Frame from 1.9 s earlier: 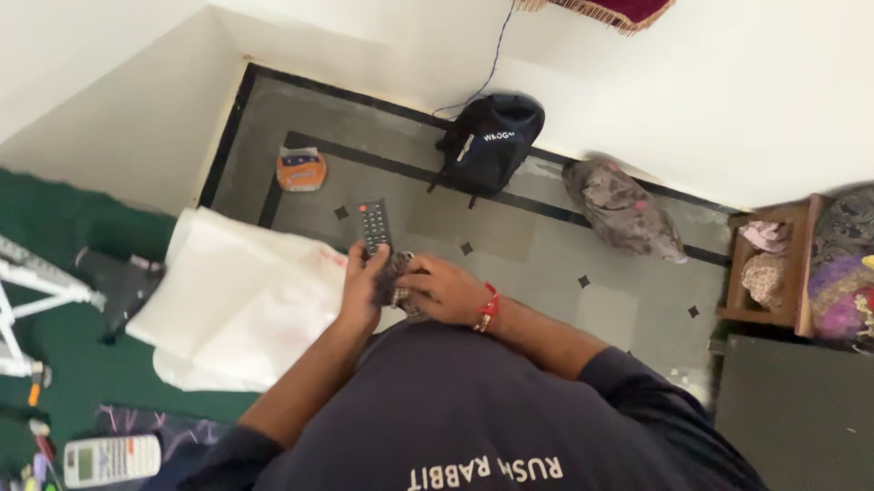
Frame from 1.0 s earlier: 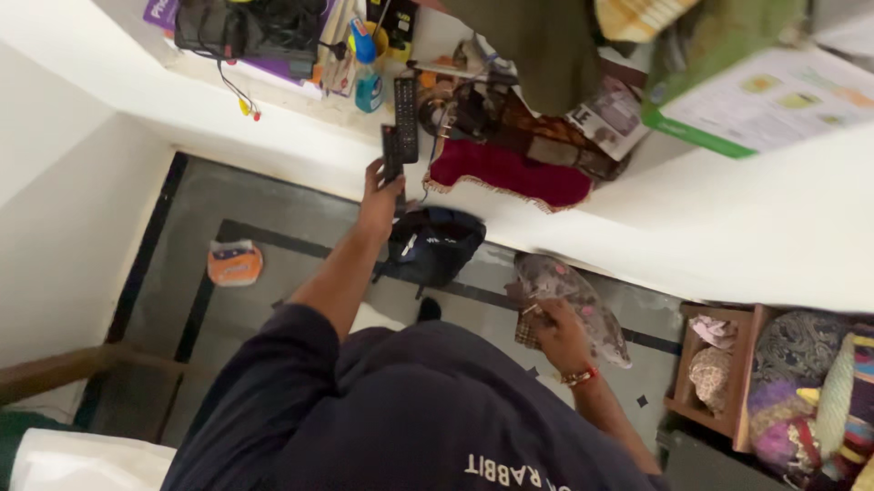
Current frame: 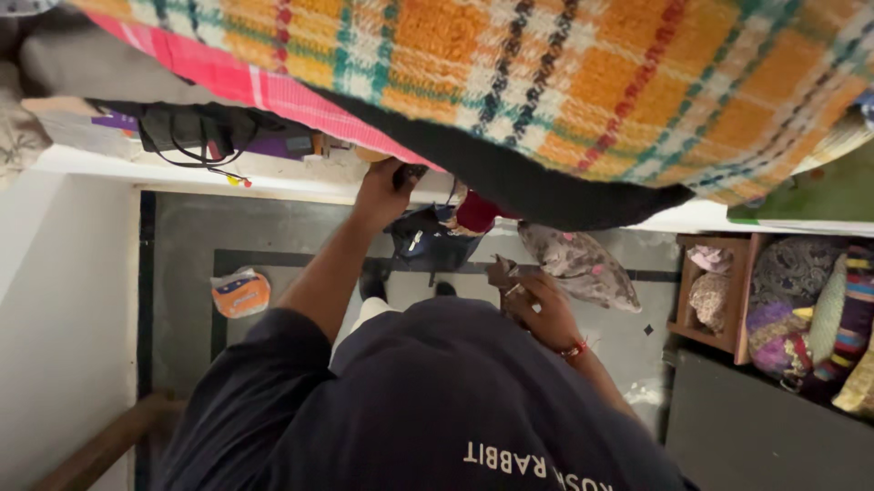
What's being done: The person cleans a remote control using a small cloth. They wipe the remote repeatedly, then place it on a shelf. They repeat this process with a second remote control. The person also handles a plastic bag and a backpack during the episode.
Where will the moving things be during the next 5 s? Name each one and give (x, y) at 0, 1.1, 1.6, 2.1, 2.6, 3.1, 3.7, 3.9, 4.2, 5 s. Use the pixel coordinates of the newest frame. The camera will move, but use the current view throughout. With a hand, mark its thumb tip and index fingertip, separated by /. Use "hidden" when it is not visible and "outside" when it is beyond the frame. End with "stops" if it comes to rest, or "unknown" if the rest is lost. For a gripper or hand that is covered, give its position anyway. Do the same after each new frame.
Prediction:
small black remote control: (407, 175) (410, 139) (405, 125) (399, 111) (394, 96) hidden hidden hidden hidden hidden
brown checked cloth: (505, 282) (506, 253) (502, 253) (497, 258) (478, 287) outside outside outside outside outside
left hand: (414, 177)/(412, 161) (424, 150)/(399, 119) (427, 136)/(411, 101) (425, 169)/(408, 125) (415, 314)/(399, 283) (350, 489)/(337, 464) outside outside outside outside
right hand: (514, 296)/(514, 277) (522, 276)/(523, 258) (519, 277)/(519, 258) (517, 277)/(514, 257) (507, 268)/(503, 251) (356, 412)/(341, 402) outside outside outside outside

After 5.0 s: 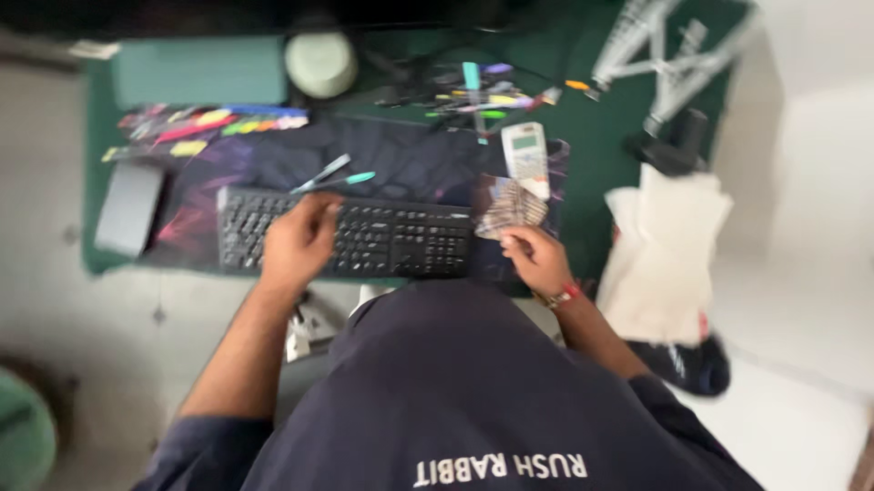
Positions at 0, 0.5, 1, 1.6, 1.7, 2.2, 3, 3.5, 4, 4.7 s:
brown checked cloth: (509, 207) (516, 195) (532, 199) stops
thin black cable: (427, 91) (427, 91) (427, 91) (427, 156) (420, 186) (540, 205) (484, 217) (488, 221) (488, 216) (540, 195)
coiled black cable: (414, 82) (414, 82) (414, 82) (403, 142) (402, 161) (447, 147) stops
pen with teal cap: (474, 95) (474, 95) (474, 95) (430, 122) (408, 138) (442, 125) stops
left hand: (335, 213)/(336, 206) (400, 196)/(400, 188) (371, 220)/(372, 210) (340, 222)/(338, 206) (364, 226)/(349, 190) (385, 193)/(382, 186) (505, 212)/(508, 205) (501, 198)/(506, 208) (501, 196)/(503, 209) (431, 169)/(420, 164)
right hand: (507, 243)/(503, 235) (536, 240)/(533, 232) (481, 161)/(479, 154) (426, 163)/(425, 152) (424, 177)/(419, 164) (561, 182)/(552, 177) (623, 187)/(609, 189) (563, 207)/(572, 197) (523, 220)/(534, 209) (598, 181)/(592, 177)

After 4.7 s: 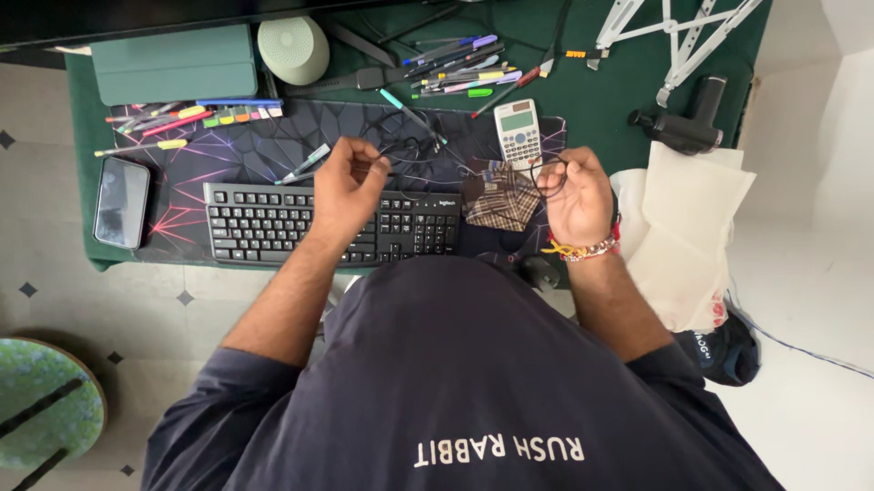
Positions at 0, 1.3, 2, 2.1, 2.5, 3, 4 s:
thin black cable: (526, 177) (453, 181) (464, 183) (461, 183) (468, 180) (469, 164) hidden
left hand: (386, 161)/(375, 155) (374, 175)/(371, 157) (426, 189)/(440, 170) (419, 183)/(433, 164) (411, 201)/(440, 172) (373, 147)/(378, 155) outside/(9, 182)
right hand: (569, 167)/(563, 163) (538, 189)/(547, 188) (510, 166)/(505, 172) (513, 161)/(507, 166) (523, 146)/(519, 154) (579, 123)/(577, 133) (599, 131)/(606, 129)

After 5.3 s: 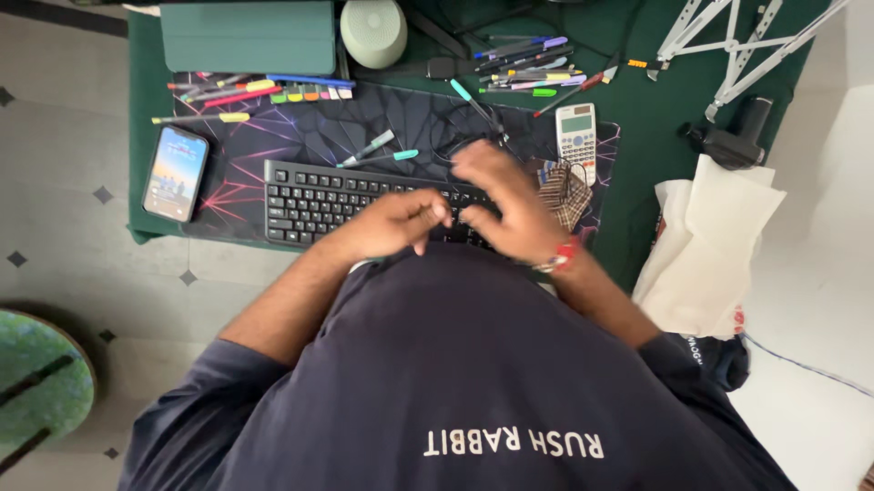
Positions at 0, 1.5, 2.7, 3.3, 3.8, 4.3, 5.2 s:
brown checked cloth: (563, 194) (563, 194) (563, 194) (563, 194) (563, 194) (563, 194) (594, 195)
thin black cable: (453, 211) (494, 203) (524, 207) (347, 109) (382, 126) (164, 102) (429, 190)
left hand: (439, 215)/(444, 224) (430, 193)/(429, 209) (454, 210)/(450, 223) (310, 102)/(330, 117) (371, 128)/(373, 120) (97, 100)/(113, 112) (417, 183)/(421, 183)
right hand: (466, 211)/(464, 174) (584, 189)/(585, 187) (618, 195)/(624, 193) (655, 195)/(663, 191) (562, 214)/(562, 202) (710, 204)/(720, 206) (538, 216)/(556, 187)

